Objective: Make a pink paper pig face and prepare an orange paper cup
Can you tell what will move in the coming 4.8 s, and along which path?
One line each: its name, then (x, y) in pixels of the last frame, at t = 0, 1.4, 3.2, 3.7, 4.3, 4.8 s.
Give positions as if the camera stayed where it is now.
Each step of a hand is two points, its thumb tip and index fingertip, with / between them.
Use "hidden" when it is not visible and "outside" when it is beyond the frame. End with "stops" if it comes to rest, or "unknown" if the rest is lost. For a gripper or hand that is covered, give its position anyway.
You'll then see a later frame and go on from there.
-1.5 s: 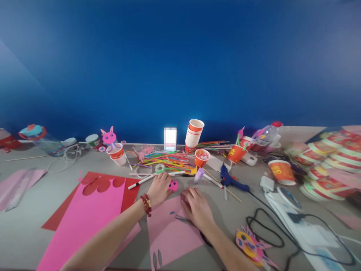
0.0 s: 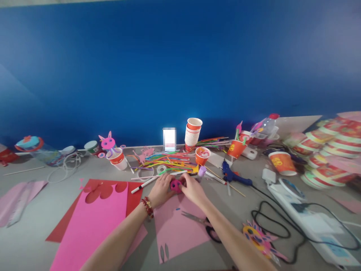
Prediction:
pink paper pig face: (176, 185) (182, 195) (169, 163) (180, 171) (183, 183) (181, 193)
purple and white glue stick: (201, 172) (201, 172) (182, 198) (195, 194) (210, 189) (217, 204)
left hand: (178, 189)/(177, 181) (181, 198)/(186, 184) (172, 165)/(172, 187) (180, 169)/(182, 178) (179, 185)/(185, 179) (178, 194)/(184, 192)
right hand: (181, 184)/(181, 182) (189, 199)/(186, 187) (178, 200)/(181, 200) unknown

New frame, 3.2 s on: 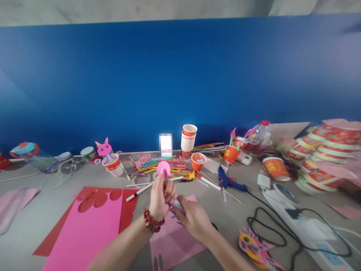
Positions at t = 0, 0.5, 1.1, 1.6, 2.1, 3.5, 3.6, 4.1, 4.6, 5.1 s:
pink paper pig face: (164, 169) (175, 177) (177, 189) (174, 200) (176, 205) stops
purple and white glue stick: (177, 205) (189, 200) (204, 195) (210, 210) (192, 213) (185, 214) (187, 211) (186, 213) (186, 212) (187, 209)
left hand: (166, 171)/(166, 193) (175, 175)/(177, 184) (174, 191)/(179, 185) (172, 201)/(178, 199) (176, 207)/(181, 206) (175, 208)/(181, 210) (176, 208)/(181, 210) stops

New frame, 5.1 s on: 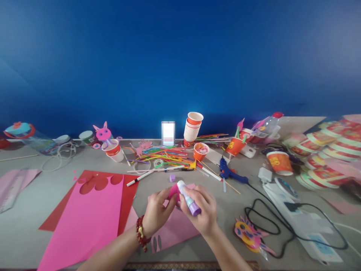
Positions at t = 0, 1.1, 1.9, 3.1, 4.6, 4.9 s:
pink paper pig face: (174, 192) (174, 193) (174, 191) (174, 190) (168, 172) (182, 168)
purple and white glue stick: (188, 198) (189, 198) (190, 197) (188, 195) (205, 185) (201, 189)
left hand: (175, 195)/(179, 197) (176, 196)/(180, 197) (175, 193)/(178, 198) (176, 194)/(179, 199) (165, 174)/(169, 180) (181, 167)/(180, 172)
right hand: (183, 197)/(181, 192) (183, 197)/(182, 191) (186, 195)/(184, 190) (185, 194)/(183, 187) (210, 184)/(207, 186) (204, 189)/(200, 187)

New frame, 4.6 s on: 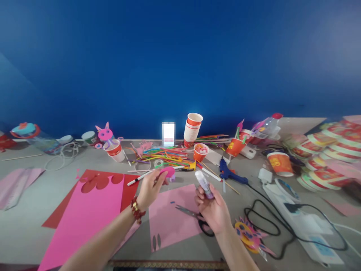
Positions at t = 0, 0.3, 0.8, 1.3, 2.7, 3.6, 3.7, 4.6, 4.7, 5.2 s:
pink paper pig face: (168, 172) (182, 168) (176, 158) (176, 160) (166, 180) (173, 191) (176, 191) (163, 181) (162, 181) (165, 184)
purple and white glue stick: (204, 184) (200, 189) (190, 192) (185, 194) (200, 178) stops
purple glue stick cap: (172, 179) (175, 180) (179, 182) (177, 186) (202, 173) stops
left hand: (165, 174)/(168, 180) (181, 168)/(179, 173) (177, 155)/(175, 168) (177, 160)/(173, 168) (165, 181)/(168, 189) (170, 195)/(178, 197) (169, 195)/(178, 192) (160, 182)/(159, 184) (159, 182)/(157, 183) (161, 184)/(159, 185)
right hand: (209, 184)/(207, 187) (203, 190)/(200, 187) (191, 197)/(189, 194) (186, 198)/(184, 195) (200, 184)/(205, 173) (179, 200)/(178, 191) (177, 202)/(178, 188) (176, 200)/(173, 199) (177, 204)/(173, 203) (176, 201)/(173, 201)

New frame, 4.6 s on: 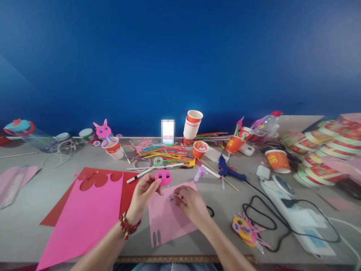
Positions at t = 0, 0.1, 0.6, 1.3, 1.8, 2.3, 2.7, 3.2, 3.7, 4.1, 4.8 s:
pink paper pig face: (164, 178) (162, 178) (165, 181) (167, 184) (172, 193) (173, 195) (176, 201) (179, 209) (178, 206) (176, 202) (176, 195)
small pink paper ear: hidden hidden (174, 196) (179, 191) (186, 189) (184, 188) (185, 190) (190, 206) (186, 205) (184, 200) (184, 190)
left hand: (160, 179)/(159, 181) (159, 179)/(157, 180) (161, 181)/(159, 182) (164, 184)/(162, 186) (169, 191)/(167, 194) (169, 194)/(167, 197) (169, 201)/(173, 202) (166, 207)/(174, 208) (167, 206)/(173, 206) (168, 203)/(173, 202) (173, 193)/(170, 198)
right hand: (176, 196)/(173, 195) (177, 200)/(173, 200) (176, 197)/(173, 197) (180, 189)/(180, 192) (188, 187)/(187, 188) (187, 185)/(185, 186) (187, 190)/(186, 192) (193, 206)/(192, 206) (190, 207)/(187, 208) (188, 203)/(184, 205) (188, 191)/(187, 190)

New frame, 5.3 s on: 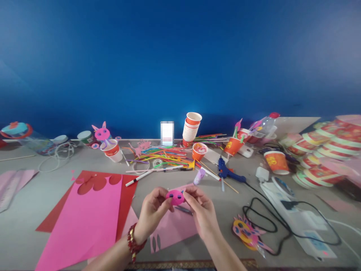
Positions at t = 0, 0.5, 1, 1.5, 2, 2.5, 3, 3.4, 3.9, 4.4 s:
pink paper pig face: (175, 197) (176, 197) (175, 196) (168, 188) (164, 185) (164, 185) (165, 185) (169, 191) (176, 199) (177, 201)
small pink paper ear: (183, 192) (182, 189) (181, 190) (174, 180) (169, 177) (169, 178) (170, 178) (176, 184) (184, 194) (184, 193)
small pink paper ear: (171, 199) (171, 199) (171, 199) (171, 199) (171, 199) (171, 199) (170, 198) (185, 183) (178, 189) (174, 191)
left hand: (171, 196)/(169, 201) (172, 197)/(170, 202) (172, 196)/(170, 200) (165, 188)/(162, 193) (161, 186)/(158, 189) (161, 186)/(159, 190) (161, 187)/(159, 191) (165, 191)/(163, 194) (172, 198)/(170, 202) (173, 200)/(170, 204)
right hand: (185, 194)/(185, 191) (183, 194)/(185, 189) (181, 193)/(182, 190) (186, 190)/(186, 188) (174, 199)/(171, 197) (174, 200)/(170, 196) (175, 201)/(169, 198) (186, 181)/(185, 182) (178, 185)/(179, 188) (176, 189)/(177, 191)

